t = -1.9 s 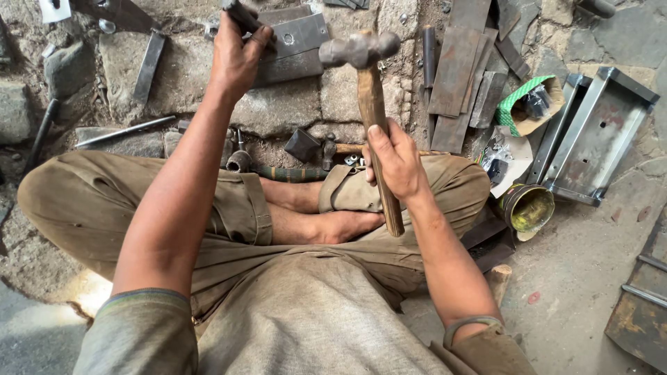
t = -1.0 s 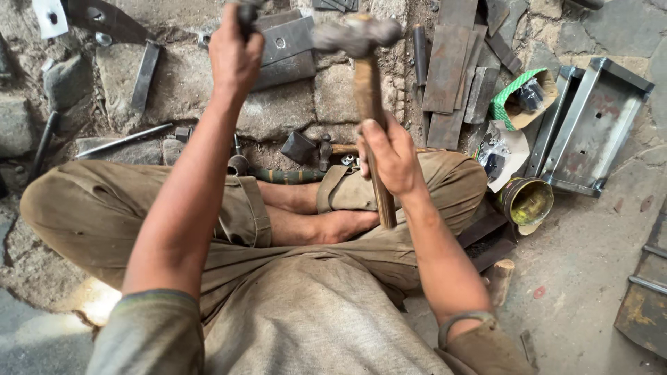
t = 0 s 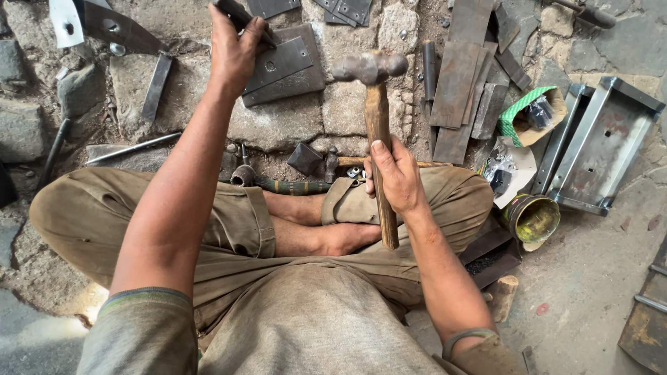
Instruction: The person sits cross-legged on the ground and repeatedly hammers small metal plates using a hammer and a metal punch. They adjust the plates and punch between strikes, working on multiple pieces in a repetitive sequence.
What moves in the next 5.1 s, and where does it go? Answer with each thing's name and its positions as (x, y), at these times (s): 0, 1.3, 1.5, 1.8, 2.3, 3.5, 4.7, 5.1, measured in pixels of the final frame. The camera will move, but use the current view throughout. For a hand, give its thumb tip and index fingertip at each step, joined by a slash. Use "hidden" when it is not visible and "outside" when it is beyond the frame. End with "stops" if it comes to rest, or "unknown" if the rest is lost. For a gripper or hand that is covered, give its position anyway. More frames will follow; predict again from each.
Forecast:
ball-peen hammer with wooden handle: (378, 133) (404, 115) (407, 89) (376, 105) (398, 109) (470, 111) (374, 199) (374, 199)
steel punch: (244, 19) (260, 36) (280, 44) (265, 29) (270, 15) (273, 30) (212, 128) (202, 130)
rectangular metal plate with center hole: (274, 65) (274, 65) (274, 65) (274, 65) (274, 65) (274, 65) (252, 64) outside
left hand: (259, 18)/(234, 1) (275, 42)/(258, 30) (291, 54)/(277, 43) (279, 30)/(261, 19) (275, 10)/outside (286, 33)/(270, 14) (208, 117)/(203, 101) (124, 36)/(86, 5)
right hand: (378, 140)/(369, 150) (403, 160)/(384, 153) (377, 132)/(368, 121) (375, 126)/(366, 129) (400, 132)/(384, 134) (453, 164)/(420, 145) (267, 71)/(253, 26) outside

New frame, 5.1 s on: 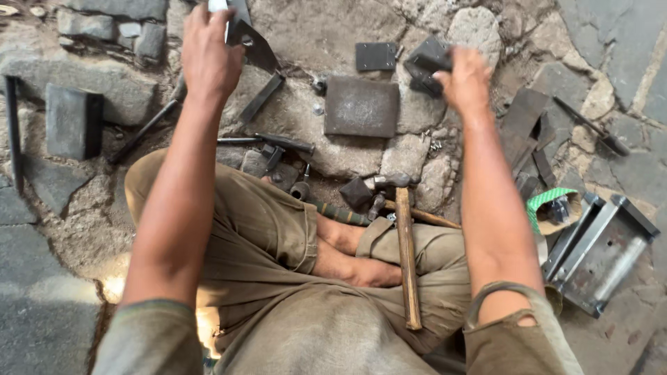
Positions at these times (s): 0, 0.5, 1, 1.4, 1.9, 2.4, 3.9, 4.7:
ball-peen hammer with wooden handle: (406, 245) (401, 236) (385, 240) (390, 239) (416, 160) (373, 132) (387, 138) (378, 137)
rectangular metal plate with center hole: (434, 56) (465, 51) stops
dark tapered metal plate with hole: (253, 46) (349, 98) (366, 110) (330, 119) (338, 113) (337, 117) (345, 119) (347, 122)
left hand: (239, 49)/(223, 19) (323, 104)/(326, 106) (368, 87)/(356, 65) (312, 85)/(306, 81) (330, 103)/(319, 115) (329, 101)/(305, 105) (336, 103)/(319, 104) (333, 104)/(317, 102)
right hand: (433, 77)/(446, 54) (393, 214)/(415, 195) (379, 232)/(371, 236) (379, 224)/(375, 223) (410, 182)/(412, 158) (387, 146)/(389, 149) (389, 155)/(390, 154) (378, 149)/(383, 157)

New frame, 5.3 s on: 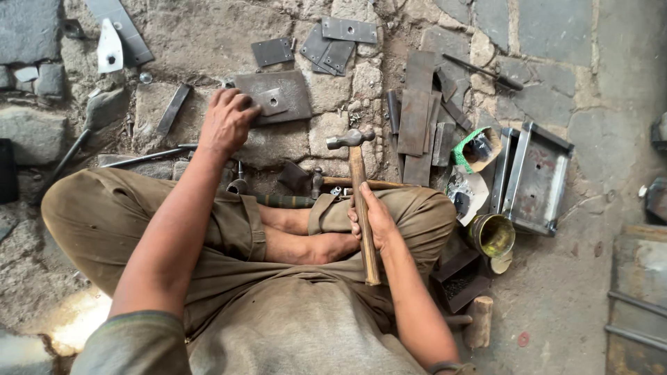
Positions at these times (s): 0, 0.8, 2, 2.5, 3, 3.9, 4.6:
ball-peen hammer with wooden handle: (361, 196) (361, 175) (355, 108) (379, 101) (310, 132) (339, 212) (339, 212)
dark tapered metal plate with hole: (267, 102) (278, 91) (278, 91) (278, 91) (278, 91) (283, 106) (327, 52)
shiny tapered metal plate with hole: (109, 48) (109, 48) (109, 48) (109, 48) (109, 48) (109, 48) (205, 85)
pyramid-topped steel block: (294, 176) (284, 139) (283, 94) (278, 98) (260, 109) (197, 138) (197, 138)
left hand: (244, 109)/(260, 105) (282, 161)/(273, 133) (293, 117)/(278, 82) (283, 121)/(269, 88) (266, 133)/(250, 99) (151, 100)/(124, 81) (222, 103)/(214, 99)
right hand: (367, 185)/(354, 203) (351, 188)/(352, 190) (356, 130)/(352, 141) (339, 131)/(337, 131) (322, 147)/(321, 144) (304, 119)/(296, 110) (330, 179)/(345, 168)

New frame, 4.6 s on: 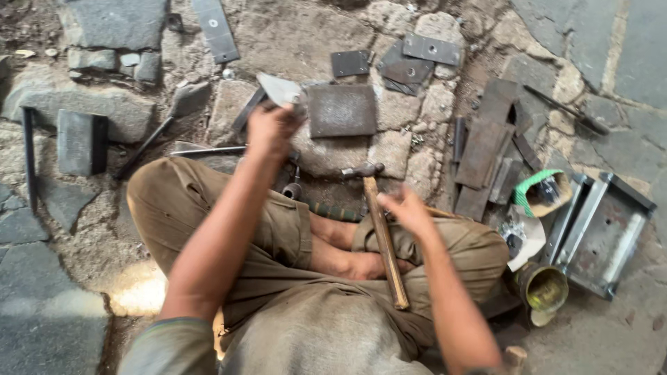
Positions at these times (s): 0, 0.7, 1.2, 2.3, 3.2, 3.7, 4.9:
ball-peen hammer with wooden handle: (381, 229) (405, 195) (397, 165) (410, 238) (410, 238) (390, 216) (375, 135)
shiny tapered metal plate with hole: (280, 90) (321, 105) (325, 102) (345, 196) (330, 173) (330, 118) (334, 111)
left hand: (290, 105)/(282, 100) (319, 103)/(306, 79) (319, 112)/(309, 114) (339, 207)/(333, 210) (324, 186)/(321, 181) (316, 123)/(294, 103) (324, 117)/(305, 98)
right hand: (378, 195)/(394, 185) (394, 204)/(396, 203) (390, 181)/(395, 179) (350, 204)/(356, 201) (371, 184)/(389, 171) (369, 238)/(372, 242) (388, 172)/(388, 177)

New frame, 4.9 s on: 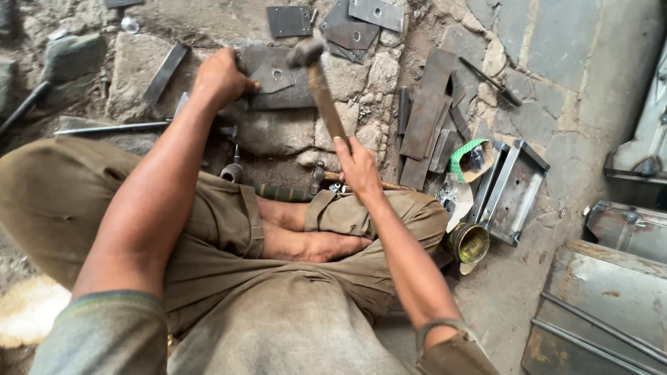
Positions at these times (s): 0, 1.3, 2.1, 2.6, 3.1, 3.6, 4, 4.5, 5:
ball-peen hammer with wooden handle: (328, 109) (359, 123) (360, 136) (399, 116) (329, 119) (345, 191) (343, 190) (527, 139) (526, 96)
shiny tapered metal plate with hole: (271, 77) (279, 88) (283, 97) (277, 76) (281, 77) (295, 82) stops
pyramid-topped steel block: (183, 105) (183, 105) (183, 105) (183, 105) (183, 105) (195, 111) (208, 96) (271, 71) (299, 72)
left hand: (260, 85)/(235, 60) (257, 81)/(254, 82) (213, 42)/(194, 22) (264, 85)/(255, 62) (262, 88)/(253, 66) (189, 132)/(199, 80) (208, 112)/(190, 67) (270, 98)/(258, 54) (298, 92)/(287, 47)
right hand: (335, 146)/(335, 151) (357, 155)/(348, 164) (356, 172)/(349, 179) (377, 168)/(366, 160) (335, 152)/(337, 153) (351, 184)/(333, 202) (336, 179)/(330, 189) (428, 172)/(407, 140) (448, 161)/(423, 140)

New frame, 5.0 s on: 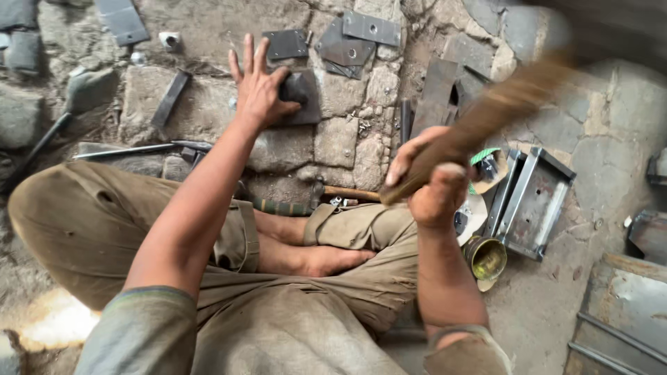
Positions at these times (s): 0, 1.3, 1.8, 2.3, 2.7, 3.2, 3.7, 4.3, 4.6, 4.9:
ball-peen hammer with wooden handle: (505, 104) (319, 128) (326, 241) stops
shiny tapered metal plate with hole: (282, 101) (282, 101) (282, 101) (323, 85) (341, 88) stops
pyramid-topped steel block: (295, 90) (265, 102) (198, 146) stops
small steel nut: (170, 41) (170, 41) (170, 41) (170, 41) (174, 46) (303, 181) (291, 194) (287, 184) (272, 178) (277, 187)
left hand: (301, 108)/(289, 66) (277, 121)/(263, 78) (214, 151)/(211, 112) (142, 13)/outside (184, 51)/(170, 45) (300, 184)/(308, 164) (289, 189)/(285, 185) (284, 176)/(285, 172) (272, 167)/(270, 171) (275, 177)/(273, 179)
right hand: (437, 173)/(413, 151) (321, 149)/(326, 158) (313, 156)/(324, 148) (325, 95)/(337, 72) (333, 142)/(339, 127) (304, 196)/(312, 174) (293, 183)/(293, 173) (295, 168)/(294, 165) (280, 170)/(289, 167) (286, 178)/(291, 180)

